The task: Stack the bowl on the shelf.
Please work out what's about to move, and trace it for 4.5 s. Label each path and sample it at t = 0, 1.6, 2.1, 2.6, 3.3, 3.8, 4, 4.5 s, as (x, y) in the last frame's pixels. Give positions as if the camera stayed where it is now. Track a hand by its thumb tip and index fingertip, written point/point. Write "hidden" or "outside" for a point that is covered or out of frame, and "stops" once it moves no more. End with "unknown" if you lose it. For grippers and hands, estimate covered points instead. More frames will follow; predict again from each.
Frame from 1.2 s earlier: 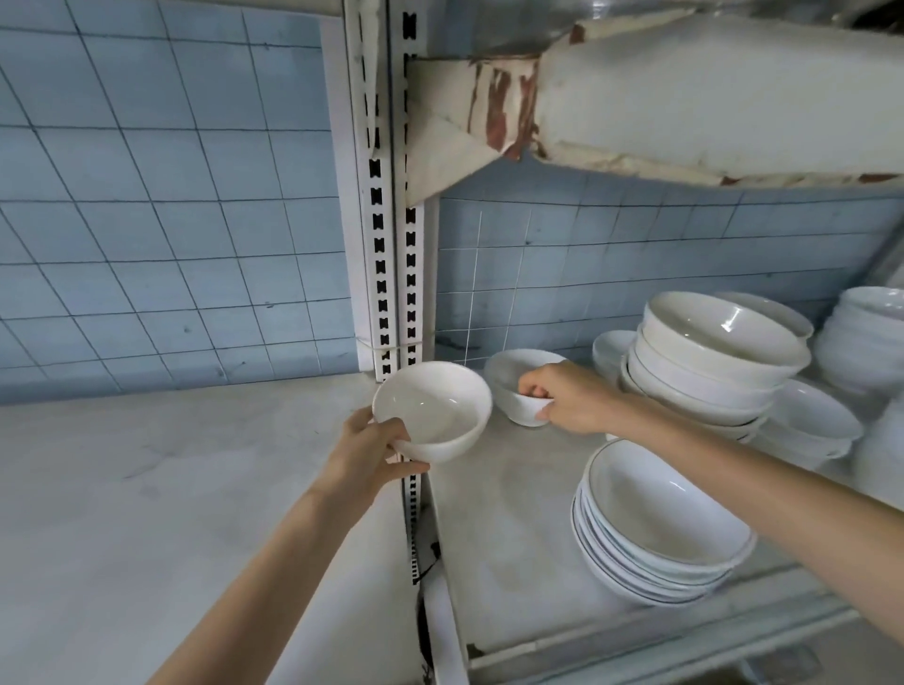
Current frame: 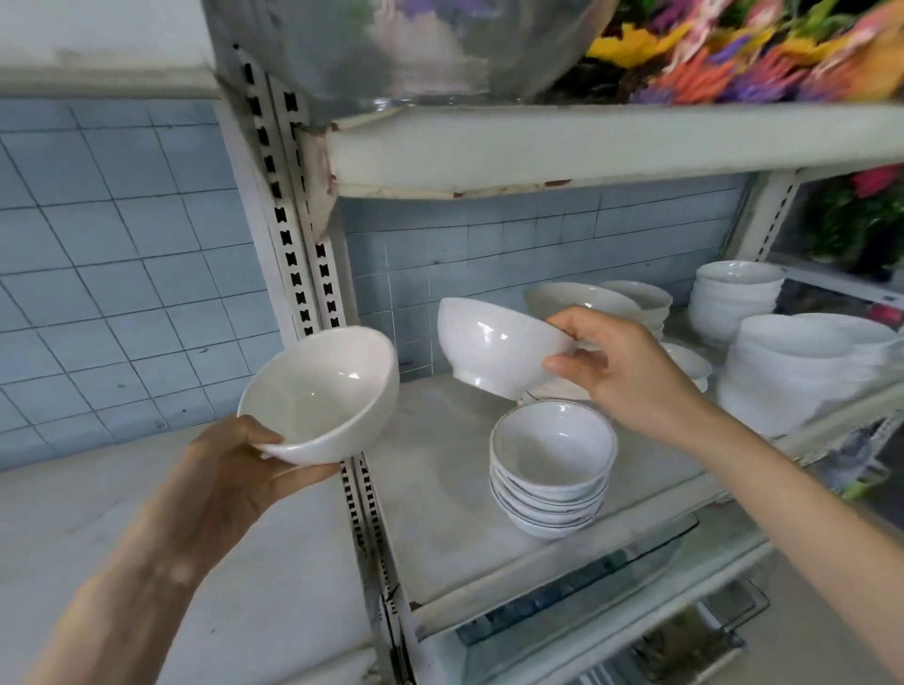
cream ceramic bowl: (321, 395) hidden hidden (740, 300) (805, 263) (814, 282) (819, 280) (822, 292)
white ceramic bowl: (501, 347) (804, 239) (728, 266) (718, 274) (725, 271) stops
right hand: (540, 359)/(537, 347) (869, 243)/(867, 225) (781, 261)/(761, 249) (775, 276)/(749, 269) (870, 265)/(792, 241) (887, 259)/(799, 263) (895, 255)/(799, 261) (883, 262)/(803, 275)

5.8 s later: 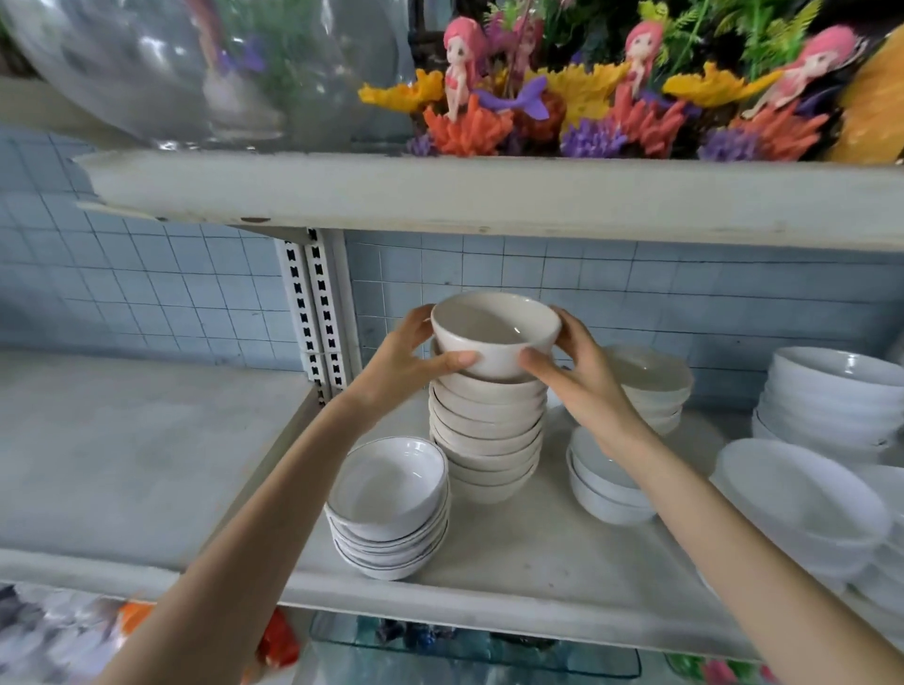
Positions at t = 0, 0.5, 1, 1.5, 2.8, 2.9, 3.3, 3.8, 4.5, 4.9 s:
cream ceramic bowl: (496, 333) (498, 346) (496, 345) (495, 345) (406, 311) (400, 307) (381, 297) stops
tall stack of cream bowls: (487, 435) (487, 435) (487, 435) (493, 433) (411, 384) (405, 380) (387, 362) stops
white ceramic bowl: (532, 398) (532, 398) (532, 398) (532, 398) (532, 398) (532, 398) (532, 398) (532, 398) (518, 396) (484, 414)
left hand: (472, 360)/(453, 312) (471, 369)/(453, 328) (492, 397)/(438, 310) (496, 408)/(457, 321) (402, 357)/(373, 290) (407, 354)/(366, 289) (396, 336)/(350, 284) (378, 326)/(344, 284) (385, 381)/(384, 368) (428, 426)/(427, 394)
right hand: (518, 354)/(532, 308) (521, 370)/(537, 324) (510, 416)/(540, 357) (482, 494)/(527, 401) (403, 433)/(443, 365) (395, 427)/(435, 365) (384, 413)/(416, 354) (411, 397)/(442, 358) (498, 412)/(496, 412) (467, 433)/(477, 442)

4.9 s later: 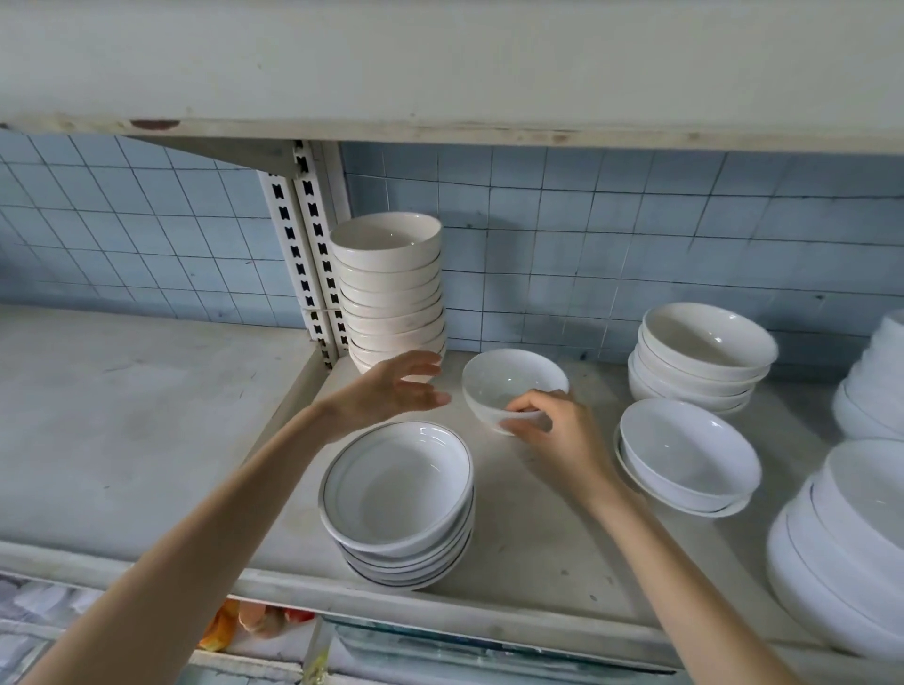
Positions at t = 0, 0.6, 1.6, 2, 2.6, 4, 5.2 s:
white ceramic bowl: (514, 388) (509, 391) (513, 369) (698, 431) outside outside outside
left hand: (447, 403)/(446, 362) (486, 426)/(484, 360) (479, 449)/(486, 321) (682, 507)/(636, 350) outside outside outside/(888, 310)
right hand: (495, 414)/(505, 421) (492, 434)/(534, 368) (508, 424)/(554, 341) (715, 496)/(773, 381) outside outside outside

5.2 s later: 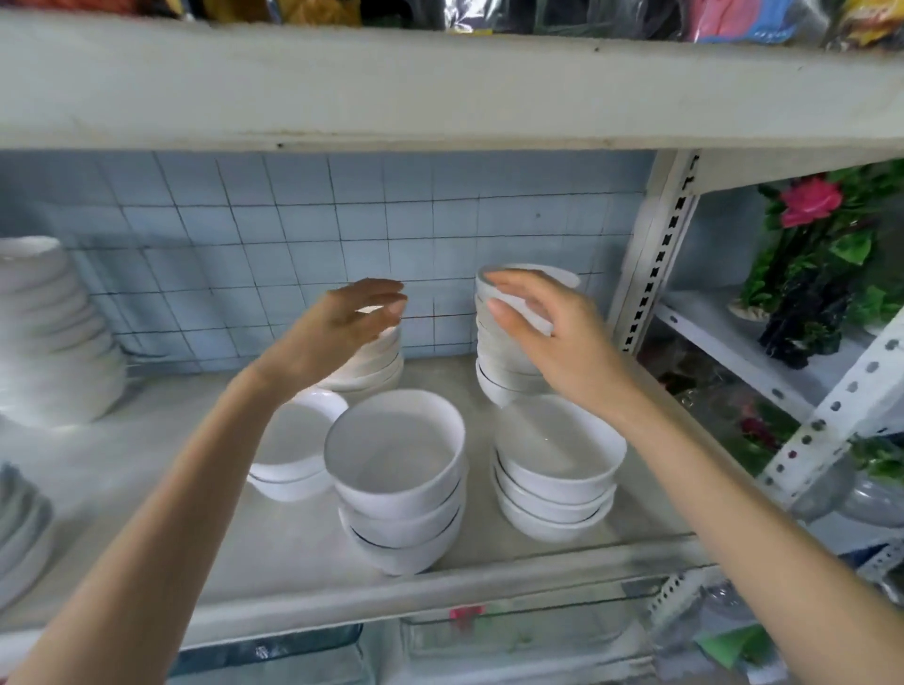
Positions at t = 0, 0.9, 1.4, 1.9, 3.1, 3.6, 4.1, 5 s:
pair of nested white bowls: (294, 446) (292, 441) (269, 436) (266, 434) (246, 403) (284, 327) (347, 277) (568, 397)
left hand: (401, 305)/(408, 286) (305, 493)/(261, 414) (263, 471)/(233, 405) (262, 485)/(231, 408) (234, 462)/(210, 379) (281, 381)/(253, 304) (343, 321)/(312, 248) (550, 443)/(505, 347)
right hand: (487, 306)/(483, 277) (349, 414)/(342, 417) (323, 440)/(301, 407) (319, 442)/(297, 402) (312, 417)/(274, 364) (345, 347)/(320, 290) (382, 301)/(382, 262) (618, 454)/(591, 361)

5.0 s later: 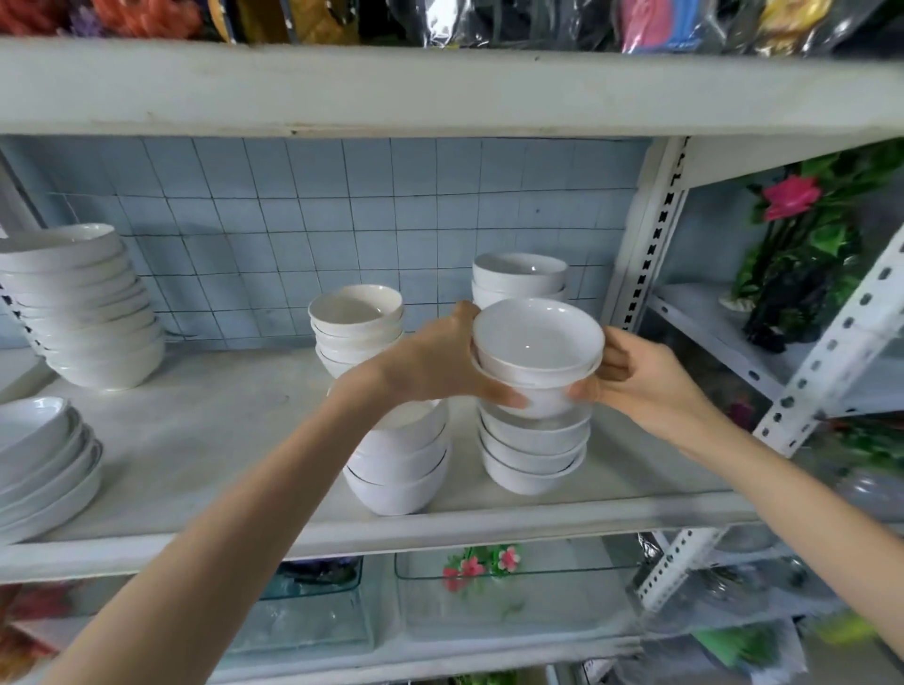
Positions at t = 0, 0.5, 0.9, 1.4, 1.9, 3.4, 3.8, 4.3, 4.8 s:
pair of nested white bowls: (537, 356) (538, 379) (535, 377) (541, 379) (531, 382) (537, 381) (538, 381) (545, 382) (589, 370)
stack of three white bowls: (533, 449) (533, 449) (533, 449) (533, 449) (533, 449) (533, 449) (531, 455) (537, 457) (571, 456)
left hand: (522, 398)/(490, 319) (517, 428)/(489, 361) (520, 413)/(511, 377) (555, 424)/(508, 333) (549, 420)/(487, 375) (557, 422)/(498, 363) (560, 487)/(485, 387) (559, 486)/(492, 387) (600, 507)/(523, 362)
right hand: (568, 395)/(561, 329) (559, 424)/(567, 349) (550, 394)/(561, 342) (555, 383)/(567, 346) (553, 419)/(566, 353) (556, 399)/(572, 350) (543, 492)/(575, 380) (548, 491)/(579, 385) (578, 501)/(631, 374)

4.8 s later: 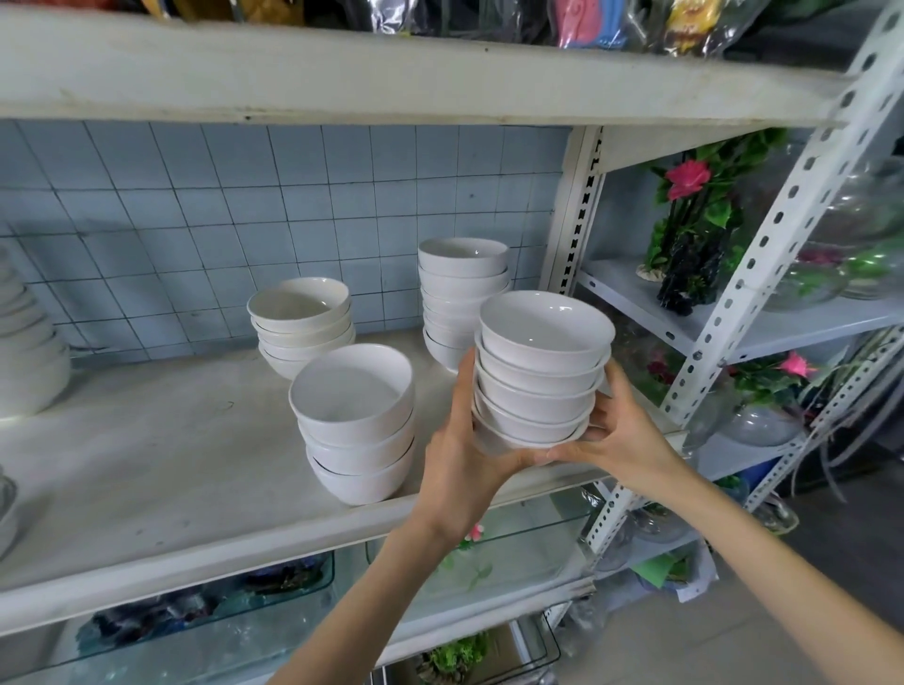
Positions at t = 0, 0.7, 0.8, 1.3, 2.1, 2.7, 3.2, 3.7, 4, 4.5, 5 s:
pair of nested white bowls: (544, 342) (623, 340) (618, 337) (394, 506) hidden hidden hidden hidden hidden outside outside
stack of three white bowls: (533, 422) outside hidden hidden hidden hidden hidden hidden hidden hidden outside
left hand: (566, 461)/(485, 340) (637, 582)/(480, 349) (631, 600)/(455, 368) outside/(66, 632) unknown
right hand: (544, 460)/(578, 342) (647, 585)/(692, 328) (670, 641)/(695, 325) unknown

